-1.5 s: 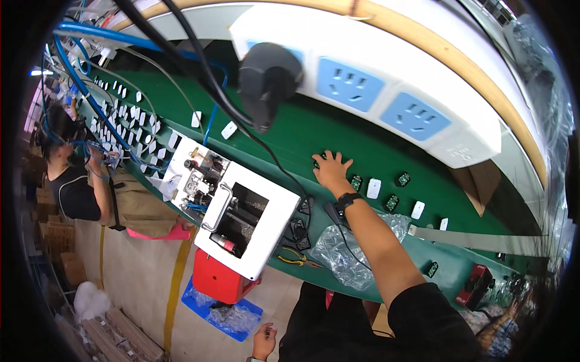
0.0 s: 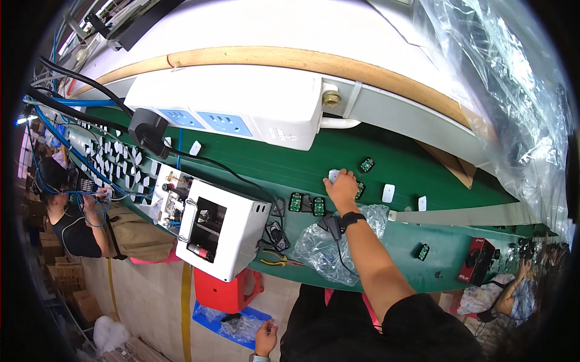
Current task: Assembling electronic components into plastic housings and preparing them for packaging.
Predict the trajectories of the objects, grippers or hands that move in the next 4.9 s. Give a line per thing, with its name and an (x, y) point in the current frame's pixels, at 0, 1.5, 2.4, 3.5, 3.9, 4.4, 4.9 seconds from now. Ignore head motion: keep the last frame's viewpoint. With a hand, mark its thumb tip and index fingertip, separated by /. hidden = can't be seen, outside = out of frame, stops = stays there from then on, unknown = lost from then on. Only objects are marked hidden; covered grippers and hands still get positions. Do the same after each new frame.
black housing with circuit board: hidden (337, 325) (328, 344) (331, 336) (343, 348) (347, 339) (339, 352)
white plastic cover: (334, 176) (383, 318) (381, 339) (357, 339) (369, 342) (388, 332) (391, 353)
left hand: (276, 326)/(273, 322) (331, 333)/(335, 294) (329, 344)/(332, 325) (344, 352)/(345, 318) (344, 359)/(337, 334) (347, 355)/(333, 326) (346, 361)/(332, 337)
right hand: (328, 181)/(342, 175) (371, 346)/(391, 328) outside/(388, 348) outside/(362, 342) outside/(374, 343) (377, 350)/(383, 319) (363, 354)/(368, 346)

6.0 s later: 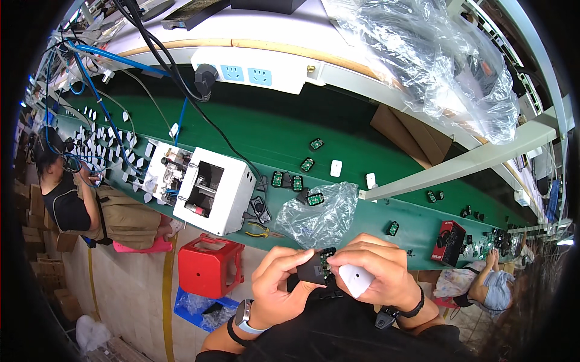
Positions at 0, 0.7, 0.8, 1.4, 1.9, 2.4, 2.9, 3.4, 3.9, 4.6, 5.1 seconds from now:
black housing with circuit board: (316, 268) (320, 252) (320, 253) (314, 266) (320, 252) hidden hidden hidden hidden hidden hidden
white plastic cover: (355, 279) (366, 255) (366, 255) (339, 269) (343, 258) (325, 242) (282, 167) (258, 156) (259, 147) stops
black housing with circuit board: (307, 164) (307, 164) (307, 164) (307, 164) (307, 164) (307, 164) (307, 164) (307, 164) (307, 164) (316, 184) (317, 184)
black housing with circuit board: (316, 144) (316, 144) (316, 144) (316, 144) (316, 144) (316, 144) (316, 144) (316, 144) (316, 144) (316, 144) (292, 132)
left hand: (322, 278)/(311, 252) (321, 270)/(307, 236) (320, 270)/(306, 236) (324, 279)/(316, 248) (326, 268)/(321, 234) (317, 246)/(317, 223) (266, 268)/(261, 262) (261, 333)/(259, 333) (252, 292)/(249, 288) (257, 312)/(254, 309) (258, 320)/(256, 317)
right hand: (337, 276)/(333, 256) (348, 277)/(346, 242) (350, 277)/(347, 241) (333, 293)/(326, 247) (330, 282)/(335, 238) (328, 249)/(322, 223) (282, 170)/(284, 159) (260, 157)/(262, 150) (282, 175)/(284, 167) (311, 193)/(317, 178) (291, 148)/(296, 135)

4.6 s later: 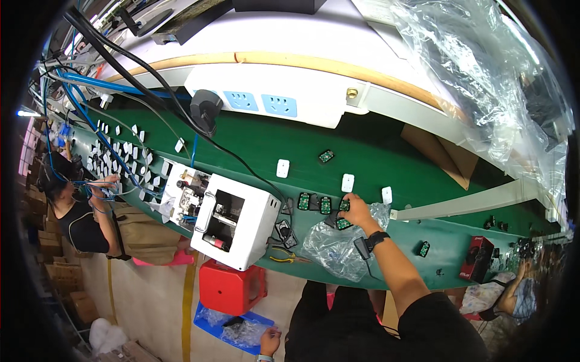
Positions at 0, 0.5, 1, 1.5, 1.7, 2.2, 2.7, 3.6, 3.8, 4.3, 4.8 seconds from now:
black housing with circuit board: (344, 206) (358, 216) (373, 225) stops
black housing with circuit board: (326, 156) (321, 156) (316, 215) (341, 230) stops
empty clear plastic bag: (340, 244) (340, 244) (340, 244) (340, 244) (340, 244) (336, 237) (307, 326) (251, 328) (242, 339) (246, 334) (246, 334)
left hand: (279, 332)/(276, 329) (280, 339)/(278, 336) (309, 333)/(301, 334) (337, 345)/(333, 346) (351, 353)/(346, 353) (309, 282)/(305, 270) (285, 339)/(270, 323) (263, 324)/(262, 324) (261, 330)/(260, 330) (272, 323)/(269, 321) (280, 321)/(276, 318)
right hand: (339, 214)/(345, 197) (317, 166)/(322, 152) (317, 233)/(308, 221) (395, 330)/(395, 328) (400, 350)/(398, 348) (377, 312)/(378, 304) (378, 305)/(380, 300) (402, 303)/(402, 300) (391, 305)/(393, 300) (389, 312)/(391, 308) (370, 332)/(374, 327)

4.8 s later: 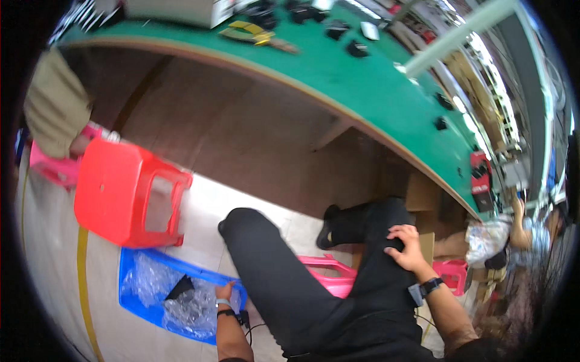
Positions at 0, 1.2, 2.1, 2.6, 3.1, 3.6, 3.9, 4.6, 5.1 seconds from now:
blue plastic bin: (179, 294) hidden (157, 252) (157, 252) hidden hidden hidden hidden hidden
bag of white plastic covers: hidden (402, 228) (464, 226) (419, 95) (404, 85) (409, 89) stops
left hand: (233, 281)/(226, 279) (296, 266)/(286, 241) (305, 251)/(295, 231) (325, 241)/(320, 230) (330, 214)/(323, 204) (367, 193)/(358, 196) (324, 228)/(316, 228) (364, 188)/(350, 182) unknown
right hand: (389, 251)/(392, 239) (388, 232)/(382, 239) (456, 253)/(445, 232) (423, 129)/(416, 121) (406, 127)/(398, 120) (429, 169)/(429, 163) (377, 245)/(377, 241) (385, 236)/(380, 234) (455, 244)/(448, 235)

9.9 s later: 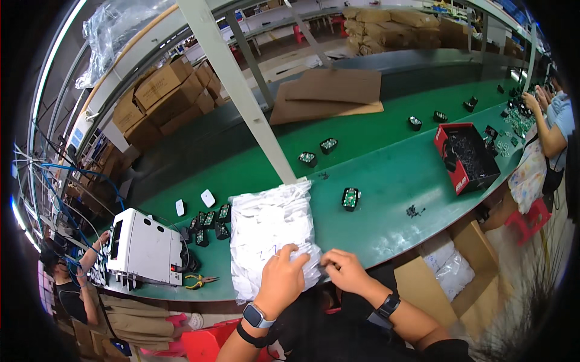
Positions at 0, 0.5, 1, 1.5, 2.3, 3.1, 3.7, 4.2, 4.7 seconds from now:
bag of white plastic covers: (274, 237) (272, 238) (272, 240) (266, 239) (260, 240) (267, 239) stops
white plastic cover: hidden hidden hidden hidden hidden hidden (312, 198) (299, 241) (285, 259)
tiny black plastic piece: hidden hidden hidden hidden hidden hidden (422, 211) (428, 209) (289, 256)
left hand: (297, 267)/(299, 263) (298, 246)/(295, 247) (266, 246)/(273, 238) (241, 250)/(235, 233) (320, 262)/(305, 238) (325, 211)/(326, 193) (309, 200)/(307, 189) (300, 248)/(300, 231) (291, 272)/(283, 251)
right hand: (327, 265)/(326, 262) (312, 244)/(318, 242) (330, 241)/(332, 239) (307, 237)/(306, 225) (305, 248)/(292, 228) (426, 210)/(426, 208) (425, 212)/(424, 210) (431, 210)/(432, 209) (295, 260)/(296, 253)

